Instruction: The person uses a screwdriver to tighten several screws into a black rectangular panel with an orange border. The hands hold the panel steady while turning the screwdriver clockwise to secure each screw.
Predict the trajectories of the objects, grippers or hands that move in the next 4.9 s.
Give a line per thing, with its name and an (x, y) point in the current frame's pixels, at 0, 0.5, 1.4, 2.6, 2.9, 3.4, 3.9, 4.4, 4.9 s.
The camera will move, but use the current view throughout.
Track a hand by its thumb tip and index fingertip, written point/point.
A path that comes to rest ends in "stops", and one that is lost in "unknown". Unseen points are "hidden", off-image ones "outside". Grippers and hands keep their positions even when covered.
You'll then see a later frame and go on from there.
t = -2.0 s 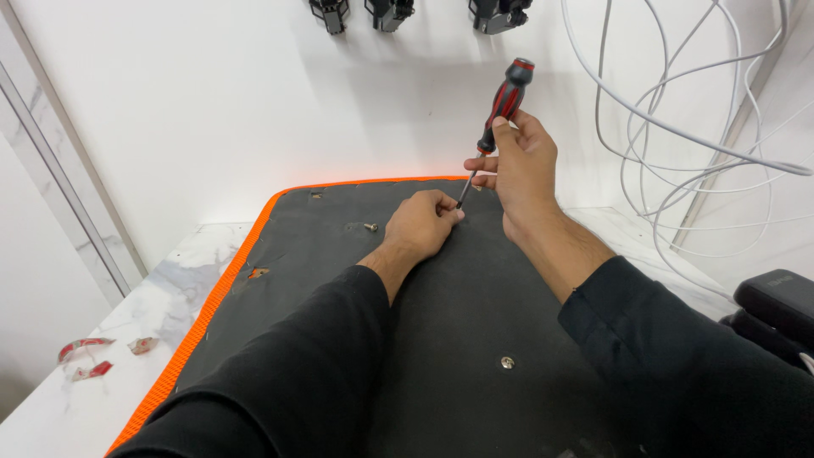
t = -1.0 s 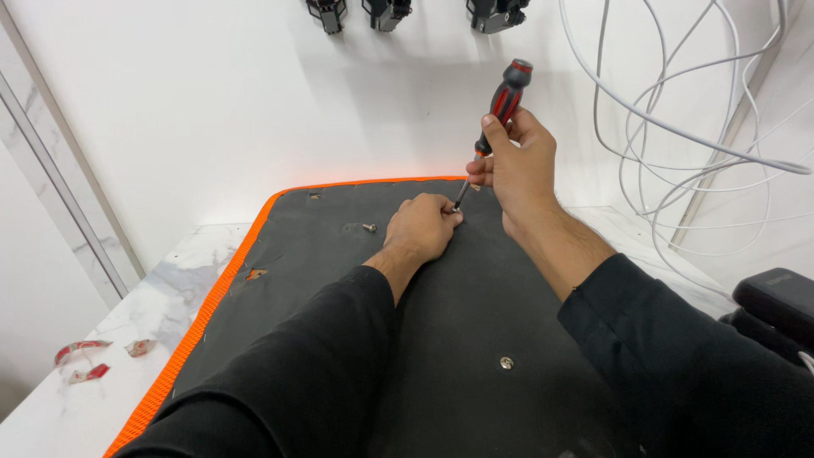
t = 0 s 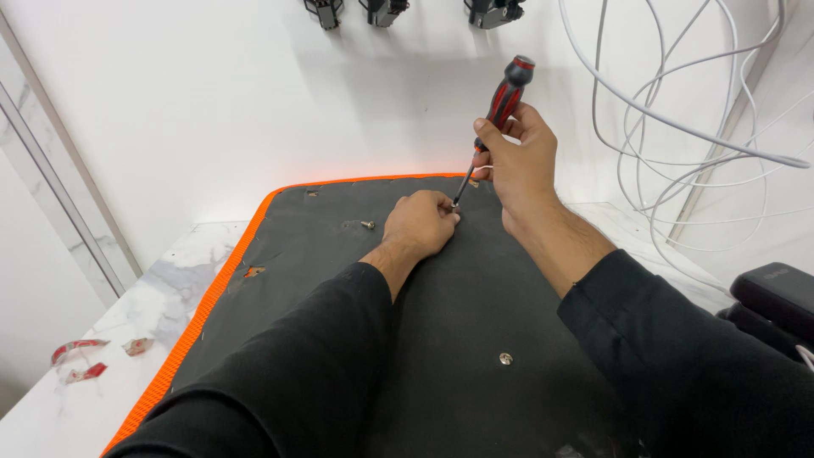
red and black screwdriver: (495, 120) (498, 120) (524, 128) (522, 129) (517, 129) (508, 123) (490, 116) (497, 122) (479, 200)
small silver screw: (454, 207) (453, 207) (454, 205) (453, 205) (453, 206) (456, 202) (452, 206) (447, 200) (435, 196)
right hand: (478, 121)/(491, 106) (476, 119)/(486, 112) (499, 127)/(517, 113) (511, 110)/(510, 116) (506, 106)/(509, 111) (486, 109)/(508, 93) (474, 118)/(504, 104) (486, 121)/(502, 101) (464, 174)/(461, 179)

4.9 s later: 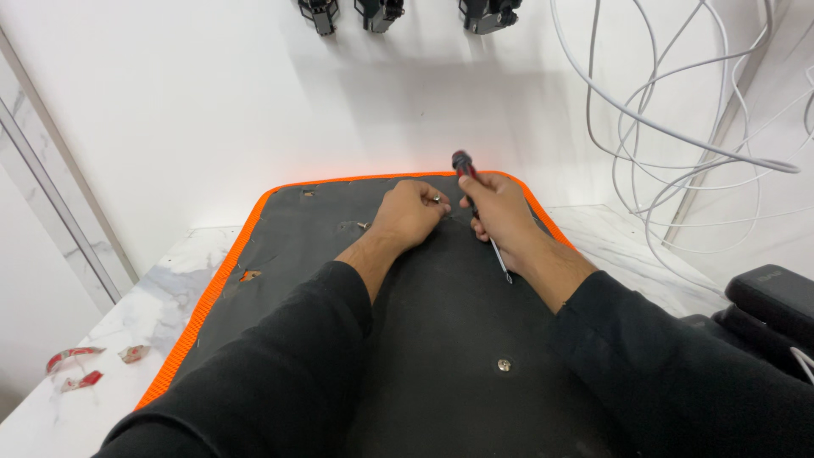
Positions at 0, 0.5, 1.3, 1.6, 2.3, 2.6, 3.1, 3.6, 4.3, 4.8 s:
red and black screwdriver: (478, 204) (446, 213) (440, 209) (440, 211) (451, 207) (454, 205) (460, 201) (462, 201) (482, 198) (426, 150)
small silver screw: (435, 200) (430, 223) stops
black panel with orange border: (410, 317) (410, 317) (410, 317) (410, 317) (410, 317) (410, 317) (410, 317) (417, 316) (433, 316) (428, 316)
left hand: (446, 209)/(443, 205) (391, 184)/(383, 189) (359, 229)/(365, 228) (361, 225)/(363, 227) (359, 229)/(362, 222) (362, 223)/(362, 220) (369, 206)/(365, 214) (317, 197)/(310, 217) (337, 195)/(334, 215) (360, 214)/(360, 215)
right hand: (463, 178)/(461, 183) (429, 225)/(443, 196) (426, 218)/(437, 190) (429, 220)/(444, 191) (440, 210)/(459, 184) (443, 206)/(463, 177) (450, 205)/(472, 179) (452, 205)/(477, 177) (470, 197)/(493, 174) (413, 134)/(438, 111)

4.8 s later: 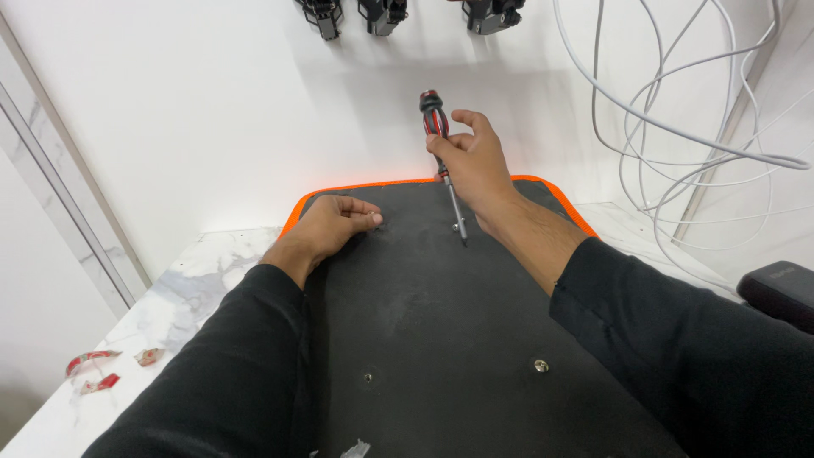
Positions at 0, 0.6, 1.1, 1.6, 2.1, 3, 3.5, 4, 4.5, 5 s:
red and black screwdriver: (441, 153) (412, 136) (404, 127) (397, 137) (412, 138) (401, 139) (391, 139) (389, 137) (389, 139) (395, 143)
right hand: (429, 137)/(453, 113) (407, 128)/(421, 112) (398, 121)/(414, 103) (389, 136)/(408, 105) (405, 138)/(444, 67) (403, 135)/(411, 64) (391, 129)/(395, 64) (394, 135)/(389, 60) (393, 137)/(389, 68) (395, 137)/(394, 75)

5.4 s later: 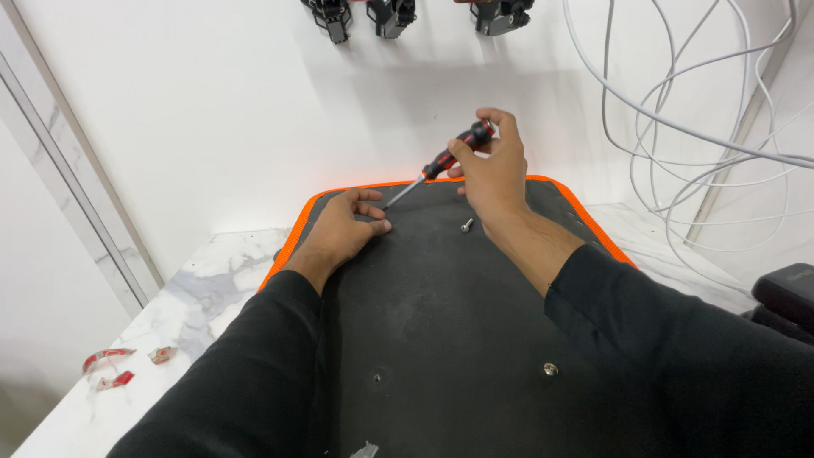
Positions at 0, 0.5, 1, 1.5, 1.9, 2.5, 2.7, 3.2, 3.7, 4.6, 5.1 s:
red and black screwdriver: (445, 159) (411, 202) (402, 214) (404, 211) (409, 207) (421, 136) (414, 145) (405, 143) (402, 141) (410, 144) (410, 144)
left hand: (385, 227)/(377, 201) (387, 229)/(377, 207) (392, 231)/(380, 229) (394, 225)/(380, 228) (393, 225)/(381, 226) (400, 235)/(371, 211) (399, 236)/(370, 204) (399, 236)/(370, 206) (389, 236)/(372, 204) (358, 175)/(362, 193) (354, 167)/(364, 193)
right hand: (453, 145)/(477, 114) (414, 212)/(443, 196) (410, 233)/(430, 220) (412, 228)/(430, 215) (418, 219)/(433, 209) (411, 123)/(423, 121) (404, 127)/(413, 129) (394, 131)/(407, 124) (403, 131)/(404, 70) (414, 122)/(416, 70) (418, 121)/(424, 78)

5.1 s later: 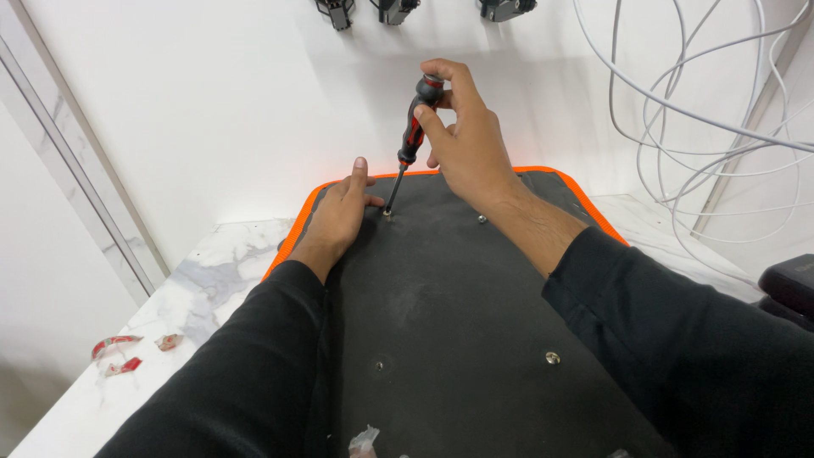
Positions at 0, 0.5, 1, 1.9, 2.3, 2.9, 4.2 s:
left hand: (357, 158)/(367, 184) (361, 158)/(372, 184) (363, 159)/(372, 187) (368, 164)/(378, 194) (369, 165)/(379, 197) (370, 167)/(380, 199) (379, 180)/(381, 201)
right hand: (422, 110)/(428, 65) (411, 119)/(413, 62) (408, 114)/(412, 66) (411, 121)/(423, 62) (408, 121)/(420, 67) (420, 119)/(432, 64) (409, 123)/(419, 71)

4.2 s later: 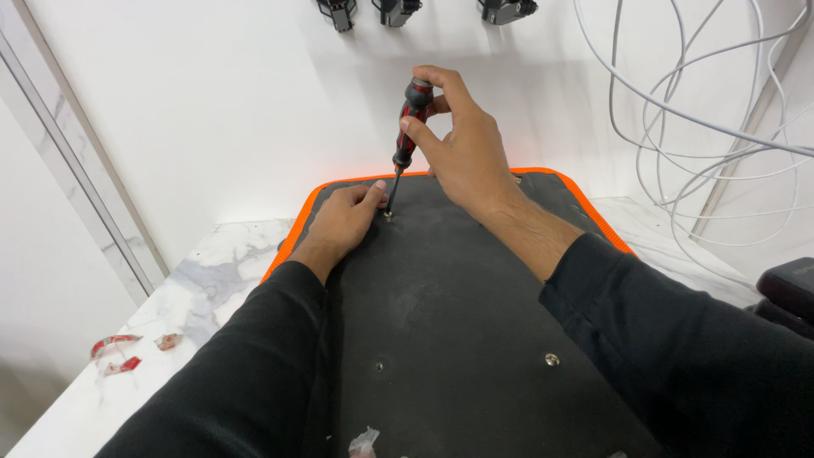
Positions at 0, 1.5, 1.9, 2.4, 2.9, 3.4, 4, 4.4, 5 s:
left hand: (380, 182)/(382, 202) (382, 187)/(381, 208) (382, 187)/(380, 209) (366, 207)/(384, 204) (389, 219)/(387, 210) (396, 218)/(387, 212) stops
right hand: (411, 126)/(421, 74) (409, 118)/(420, 80) (401, 122)/(409, 75) (409, 120)/(422, 71) (416, 123)/(425, 72) (408, 117)/(410, 69) (409, 114)/(399, 63) (408, 114)/(402, 63) (402, 120)/(399, 72)

